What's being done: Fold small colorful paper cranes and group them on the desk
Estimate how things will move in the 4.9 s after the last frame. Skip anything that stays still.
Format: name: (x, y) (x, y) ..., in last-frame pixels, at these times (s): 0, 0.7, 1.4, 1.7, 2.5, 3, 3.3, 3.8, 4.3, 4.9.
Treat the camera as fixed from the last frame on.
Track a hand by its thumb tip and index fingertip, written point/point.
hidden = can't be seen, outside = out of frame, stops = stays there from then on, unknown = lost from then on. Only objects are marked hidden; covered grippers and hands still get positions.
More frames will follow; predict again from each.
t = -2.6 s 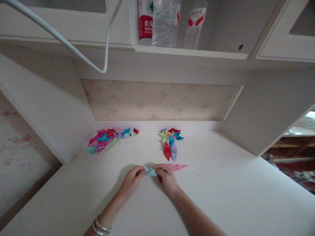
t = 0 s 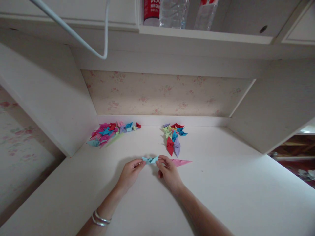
right hand: (158, 161)/(158, 158) (157, 161)/(156, 165) (157, 161)/(156, 166) (157, 163)/(156, 166) (157, 162)/(158, 167) (159, 160)/(157, 163) (160, 159)/(159, 164) stops

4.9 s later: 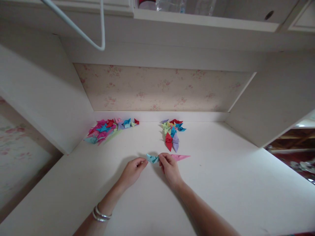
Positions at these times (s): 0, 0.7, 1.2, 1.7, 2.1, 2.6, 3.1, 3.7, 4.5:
light blue paper crane: (153, 159) (183, 126) (188, 123) (186, 123) stops
right hand: (160, 155)/(158, 158) (190, 124)/(189, 127) (192, 121)/(191, 122) (189, 122)/(188, 123) (191, 122)/(191, 120) (194, 137)/(192, 137) (192, 133)/(189, 130) (188, 129)/(184, 124) (192, 141)/(191, 139)

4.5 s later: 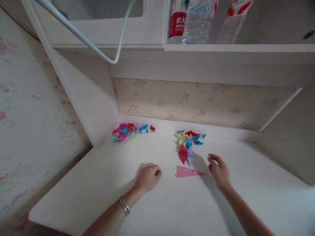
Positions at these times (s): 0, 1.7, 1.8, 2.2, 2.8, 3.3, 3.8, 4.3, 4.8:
bright blue paper crane: (124, 130) (130, 131) (132, 132) (169, 170) stops
left hand: (159, 171)/(160, 175) (131, 130)/(131, 131) (136, 131)/(136, 132) (169, 165)/(168, 168) (168, 167)/(167, 167) (166, 165)/(165, 169) stops
right hand: (209, 157)/(208, 155) (173, 170)/(169, 176) (173, 170)/(169, 176) (176, 170)/(171, 165) (179, 166)/(172, 167) (179, 167)/(177, 172) (180, 167)/(177, 172) (181, 167)/(178, 171) (180, 167)/(176, 170)

